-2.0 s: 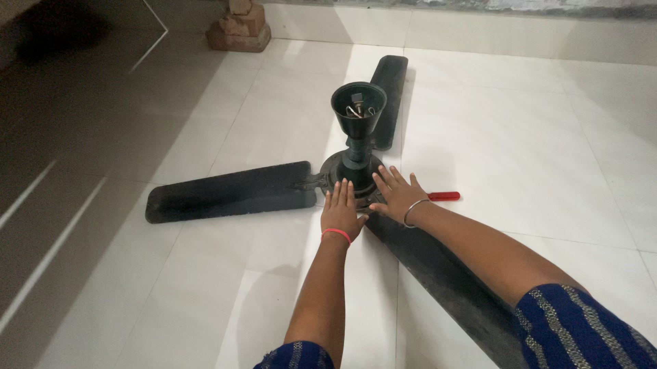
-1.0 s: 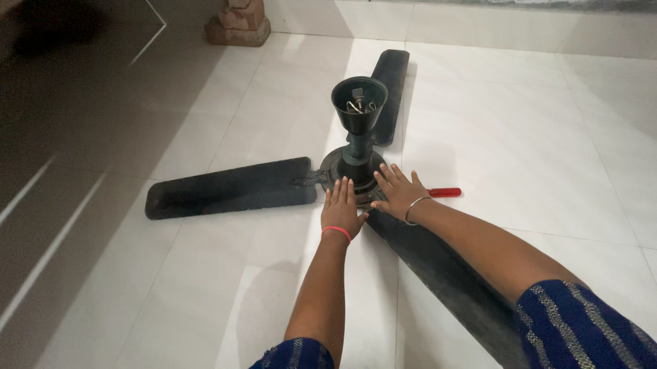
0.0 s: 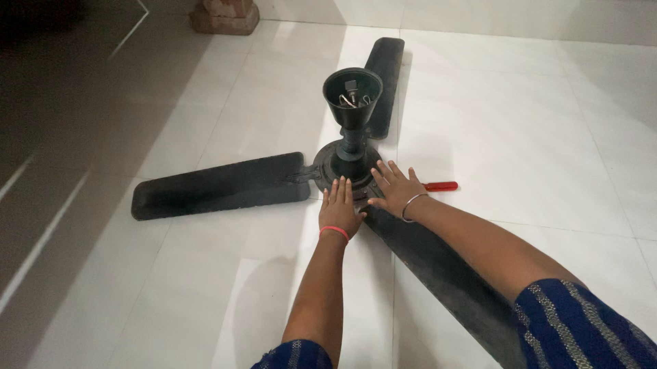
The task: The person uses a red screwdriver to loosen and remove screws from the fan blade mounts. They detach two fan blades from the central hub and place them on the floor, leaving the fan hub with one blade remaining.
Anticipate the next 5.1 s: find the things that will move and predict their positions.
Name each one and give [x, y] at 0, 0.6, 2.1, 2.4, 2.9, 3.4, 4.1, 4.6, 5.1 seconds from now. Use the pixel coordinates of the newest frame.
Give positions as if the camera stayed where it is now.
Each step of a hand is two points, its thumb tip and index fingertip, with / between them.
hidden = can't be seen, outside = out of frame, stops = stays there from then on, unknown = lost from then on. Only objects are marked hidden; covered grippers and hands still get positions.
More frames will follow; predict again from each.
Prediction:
red-handled screwdriver: [427, 187] [427, 187] [422, 160] [439, 163] [405, 174] [404, 172] [398, 171] [390, 167] [384, 168]
left hand: [365, 214]/[347, 180] [367, 215]/[349, 180] [345, 209]/[335, 179] [344, 182]/[331, 162] [359, 203]/[351, 192] [332, 192]/[327, 179] [336, 200]/[326, 194] [366, 222]/[361, 232] [365, 221]/[364, 225]
right hand: [370, 202]/[374, 170] [375, 195]/[382, 165] [439, 163]/[444, 161] [446, 142]/[444, 141] [410, 153]/[412, 151] [413, 152]/[414, 151] [401, 171]/[418, 161] [397, 169]/[406, 156] [391, 155]/[394, 152]

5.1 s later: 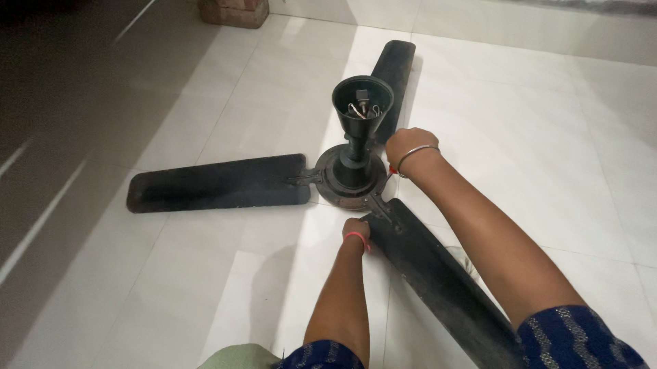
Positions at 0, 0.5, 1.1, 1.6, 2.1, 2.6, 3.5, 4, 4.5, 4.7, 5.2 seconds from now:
red-handled screwdriver: [391, 171] [390, 168] [387, 171] [391, 171] [394, 177] [388, 170] [387, 172] [389, 167] [389, 169] [403, 164] [407, 161]
left hand: [366, 221]/[364, 225] [364, 224]/[364, 226] [366, 223]/[366, 227] [368, 223]/[366, 228] [371, 220]/[364, 225] [372, 221]/[367, 227] [371, 221]/[366, 225] [370, 219]/[365, 224] [367, 212]/[358, 205] [382, 213]/[359, 197] [395, 227]/[360, 194]
right hand: [399, 158]/[401, 155] [394, 156]/[395, 153] [389, 160]/[393, 152] [396, 166]/[402, 159] [404, 163]/[405, 167] [391, 161]/[393, 158] [388, 157]/[388, 160] [392, 154]/[397, 152] [383, 161]/[386, 141] [400, 148]/[421, 147] [407, 150]/[427, 153]

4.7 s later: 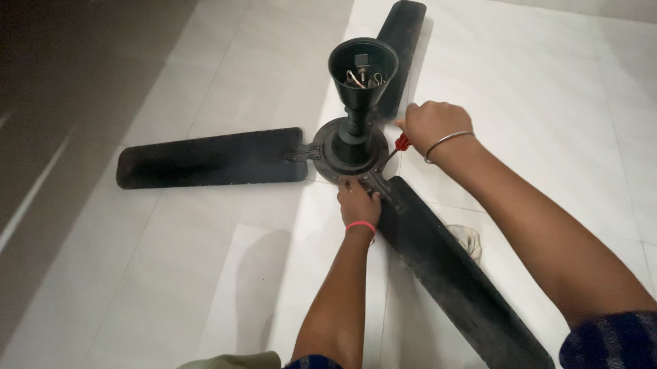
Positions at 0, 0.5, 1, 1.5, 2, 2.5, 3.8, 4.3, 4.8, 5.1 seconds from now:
red-handled screwdriver: [401, 145] [405, 141] [385, 124] [389, 143] [394, 143] [401, 148] [403, 146] [392, 154] stops
left hand: [378, 195]/[355, 179] [391, 210]/[355, 175] [386, 216]/[352, 181] [377, 219]/[348, 180] [378, 220]/[348, 181] [376, 216]/[339, 166] [370, 212]/[331, 171] stops
right hand: [398, 127]/[421, 126] [406, 129]/[427, 132] [382, 109]/[380, 98] [401, 133]/[409, 101] [408, 133]/[412, 109] [417, 129]/[424, 108] [419, 131]/[428, 115] [401, 140]/[419, 127] [407, 140]/[426, 134] [405, 136]/[427, 137]

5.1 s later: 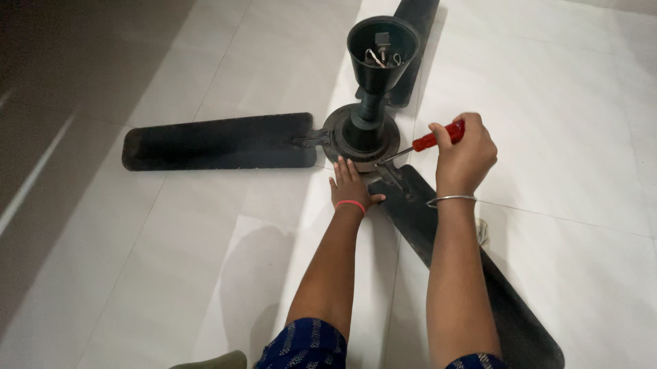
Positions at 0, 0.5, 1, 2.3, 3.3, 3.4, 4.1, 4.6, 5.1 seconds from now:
red-handled screwdriver: [421, 145] [402, 136] [395, 141] [393, 137] [403, 139] [403, 138] [395, 140] [398, 133] [395, 138]
right hand: [433, 125]/[456, 127] [402, 116]/[422, 107] [394, 127]/[400, 105] [402, 92]/[402, 117] [401, 118]/[418, 121] [404, 118]/[417, 121] [401, 96]/[393, 111] [409, 111]/[420, 128] [403, 95]/[405, 100]

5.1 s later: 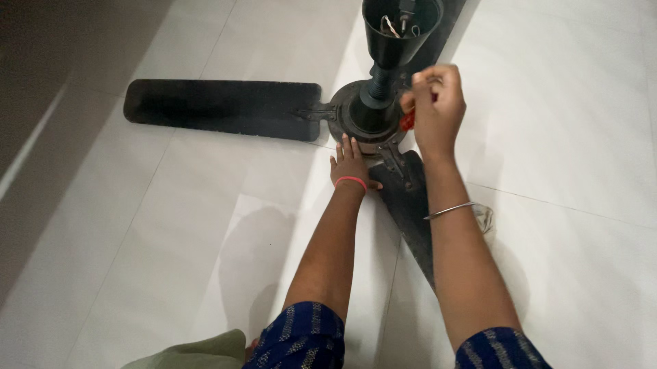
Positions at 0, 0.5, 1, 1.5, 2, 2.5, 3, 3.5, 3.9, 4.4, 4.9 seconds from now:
right hand: [419, 76]/[421, 81] [414, 113]/[435, 132] [410, 117]/[422, 88] [394, 125]/[396, 99] [417, 101]/[414, 77] [401, 101]/[409, 84] [411, 108]/[403, 83] [409, 105]/[408, 77] [411, 105]/[425, 88] [427, 103]/[419, 90] [421, 99]/[447, 88]

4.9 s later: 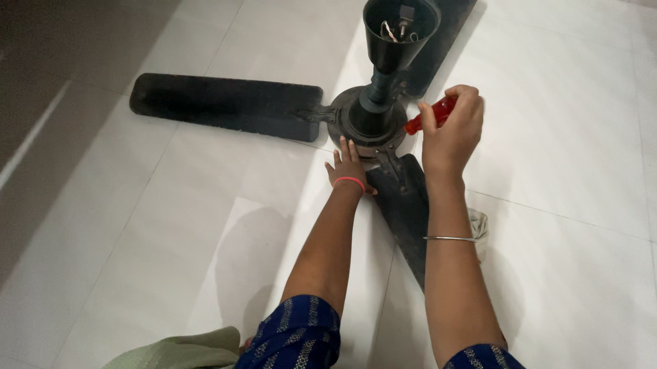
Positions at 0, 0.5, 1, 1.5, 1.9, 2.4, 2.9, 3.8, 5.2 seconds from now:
red-handled screwdriver: [413, 126] [407, 123] [407, 120] [404, 123] [403, 119] [402, 120] [406, 119] [407, 122] [426, 122]
left hand: [376, 197]/[350, 138] [376, 197]/[351, 139] [377, 196]/[350, 138] [377, 197]/[350, 139] [378, 198]/[350, 140] [378, 199]/[349, 140] [378, 199]/[350, 140] [376, 196]/[349, 139] [374, 159]/[379, 140]
right hand: [423, 102]/[449, 92] [414, 106]/[424, 101] [420, 107]/[423, 88] [414, 102]/[425, 85] [423, 100]/[426, 74] [414, 102]/[429, 67] [432, 102]/[430, 72] [428, 113]/[433, 79] [442, 112]/[453, 86]

